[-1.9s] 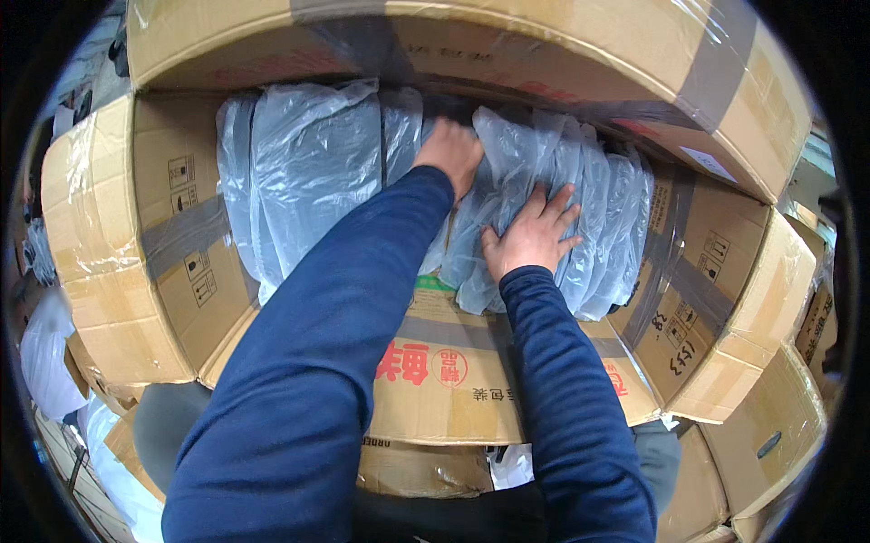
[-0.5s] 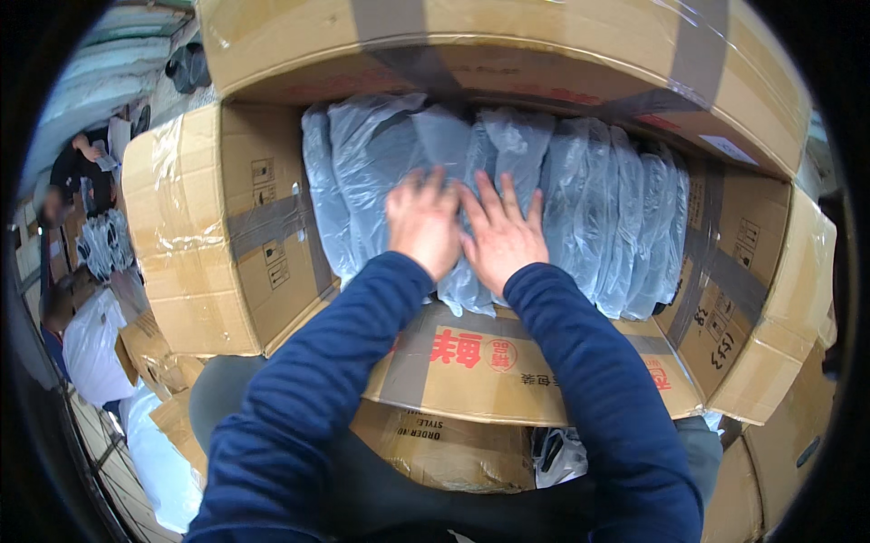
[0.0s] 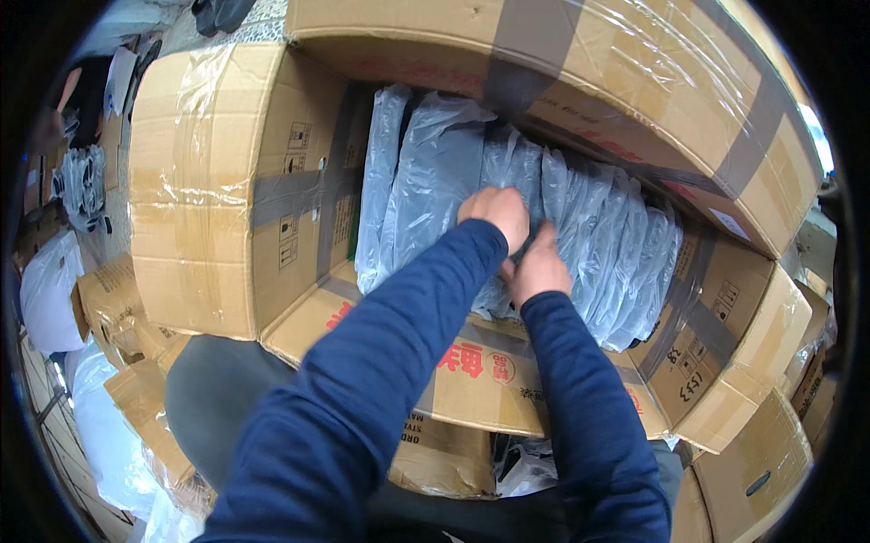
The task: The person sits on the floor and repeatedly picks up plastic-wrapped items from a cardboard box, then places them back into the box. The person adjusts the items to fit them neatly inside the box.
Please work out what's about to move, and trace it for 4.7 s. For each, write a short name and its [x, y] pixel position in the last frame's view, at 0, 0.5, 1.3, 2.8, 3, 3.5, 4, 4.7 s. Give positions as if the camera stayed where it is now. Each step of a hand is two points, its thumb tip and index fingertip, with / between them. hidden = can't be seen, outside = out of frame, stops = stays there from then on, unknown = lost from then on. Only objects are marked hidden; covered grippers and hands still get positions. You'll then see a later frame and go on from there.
slim dark slippers in clear plastic bag: [381, 183] [399, 189] [394, 199] [433, 239] [362, 240] hidden hidden hidden
dark slippers in clear plastic bag: [432, 183] [432, 183] [448, 209] [494, 286] [534, 374] [427, 360] [263, 210] [316, 180]
left hand: [521, 214]/[508, 209] [434, 184]/[374, 150] [427, 186]/[387, 166] [430, 176]/[437, 188] [377, 176]/[429, 182] [208, 236]/[283, 191] [227, 266]/[224, 198] [274, 239]/[241, 163]
right hand: [504, 260]/[548, 224] [500, 229]/[521, 208] [445, 235]/[493, 195] [515, 280]/[535, 245] [508, 298]/[542, 250] [393, 435]/[377, 287] [425, 227]/[444, 219] [439, 217]/[490, 192]

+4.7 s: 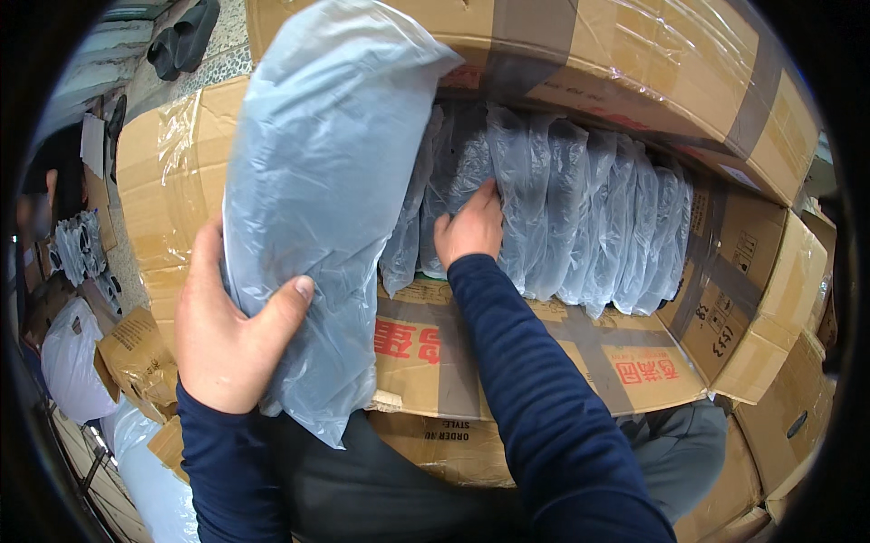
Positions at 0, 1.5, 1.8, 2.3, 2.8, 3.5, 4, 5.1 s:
dark slippers in clear plastic bag: [324, 217] [433, 243] [450, 228] [368, 241] [380, 246] [419, 229] [497, 196] [505, 193]
left hand: [294, 286]/[238, 212] [399, 287]/[339, 212] [447, 209]/[409, 204] [354, 254]/[315, 208] [362, 258]/[314, 211] [410, 219]/[356, 200] [514, 239]/[470, 176] [401, 151]/[351, 134]
right hand: [449, 213]/[495, 178] [471, 234]/[469, 195] [481, 212]/[478, 194] [435, 213]/[463, 203] [427, 213]/[464, 208] [451, 197]/[433, 200] [517, 282]/[528, 283] [625, 249]/[665, 239]

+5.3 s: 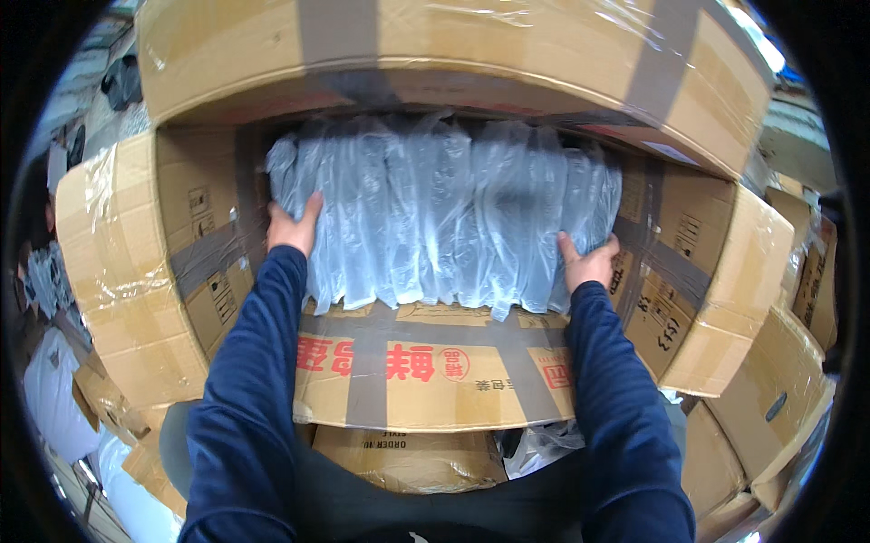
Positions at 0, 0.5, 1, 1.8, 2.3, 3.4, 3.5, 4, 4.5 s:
dark slippers in loose clear plastic bag: hidden hidden [630, 460] [624, 455] outside [286, 207] [288, 208] [303, 249] [266, 340]
left hand: [319, 198]/[274, 205] [353, 206]/[304, 171] [293, 223]/[279, 190] [279, 325]/[276, 295] outside/[616, 508] [282, 231]/[256, 175] [282, 234]/[258, 177] [282, 300]/[274, 242] [337, 331]/[297, 271]
right hand: [561, 245]/[606, 238] [595, 307]/[614, 273] [654, 447]/[660, 450] [612, 455]/[642, 456] [711, 506]/[716, 461] [351, 286]/[347, 254] [376, 302]/[374, 268] [443, 340]/[443, 237] [380, 429]/[370, 374]

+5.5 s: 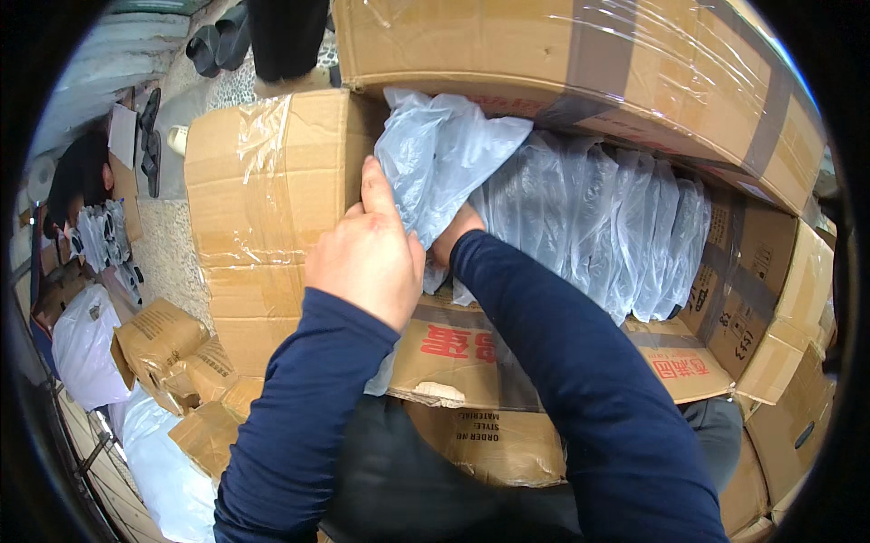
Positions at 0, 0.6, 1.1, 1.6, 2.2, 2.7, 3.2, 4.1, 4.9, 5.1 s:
dark slippers in loose clear plastic bag: [419, 204] [438, 199] [438, 202] [441, 213] [443, 201] stops
left hand: [398, 235]/[356, 160] [449, 212]/[415, 171] [440, 188]/[415, 160] [448, 179]/[445, 139] [478, 226]/[443, 187] [483, 202]/[452, 166] [488, 244]/[494, 206] [546, 237]/[559, 188] [555, 263]/[578, 230] [556, 264]/[578, 228]
right hand: [428, 238]/[424, 223] [491, 286]/[486, 272] [748, 331]/[773, 318] [745, 318]/[769, 312] [747, 318]/[766, 311] [747, 317]/[768, 311] [742, 316]/[762, 310] [743, 317]/[762, 312] [737, 317]/[757, 309] [747, 313]/[777, 297]

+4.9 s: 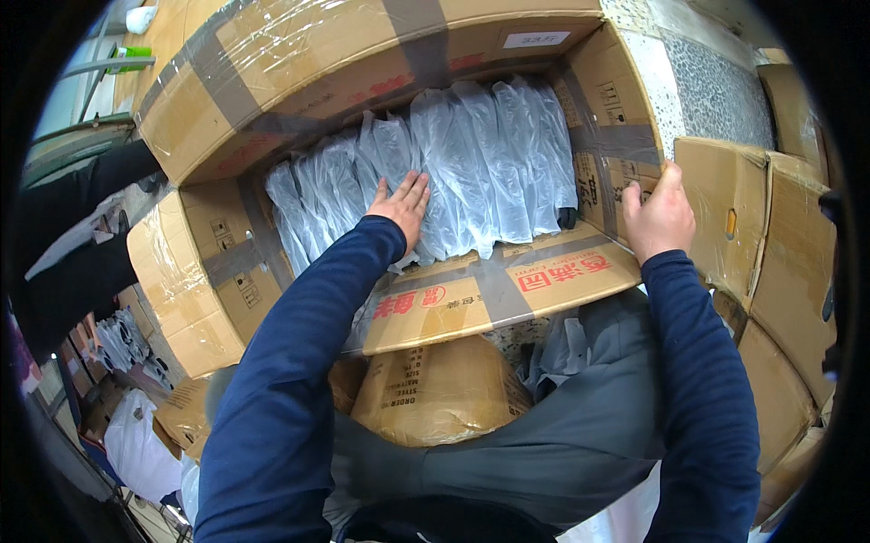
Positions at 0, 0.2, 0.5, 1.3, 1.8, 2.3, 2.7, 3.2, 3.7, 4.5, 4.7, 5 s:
left hand: [414, 228]/[425, 189] [420, 228]/[427, 188] [440, 235]/[445, 187] [464, 205]/[470, 191] [484, 202]/[495, 169] [504, 207]/[500, 190] [511, 206]/[510, 176] [555, 228]/[552, 165] [499, 250]/[486, 217] [222, 234]/[209, 230] stops
right hand: [639, 187]/[665, 165] [633, 173]/[660, 130] [491, 220]/[460, 178] [637, 141]/[668, 112] [623, 141]/[650, 111] [621, 140]/[648, 111] [622, 143]/[645, 118] [620, 144]/[645, 116] [626, 139]/[649, 110] [563, 202]/[558, 186] [533, 202]/[544, 172] [509, 182]/[545, 161]

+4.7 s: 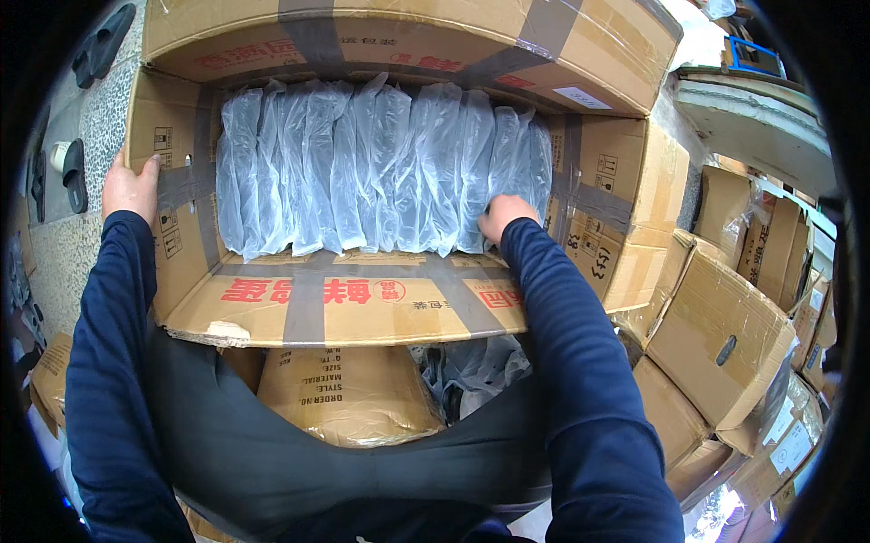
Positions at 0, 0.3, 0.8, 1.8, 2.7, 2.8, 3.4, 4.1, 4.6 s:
left hand: [151, 158]/[138, 148] [151, 156]/[138, 145] [154, 155]/[139, 144] [156, 150]/[142, 143] [174, 137]/[148, 143] stops
right hand: [486, 219]/[501, 194] [473, 195]/[509, 186] [475, 192]/[482, 187] [422, 207]/[447, 182] [376, 207]/[409, 207] [374, 208]/[416, 185] [354, 179]/[326, 155] [326, 175]/[326, 163] [330, 181]/[329, 165]

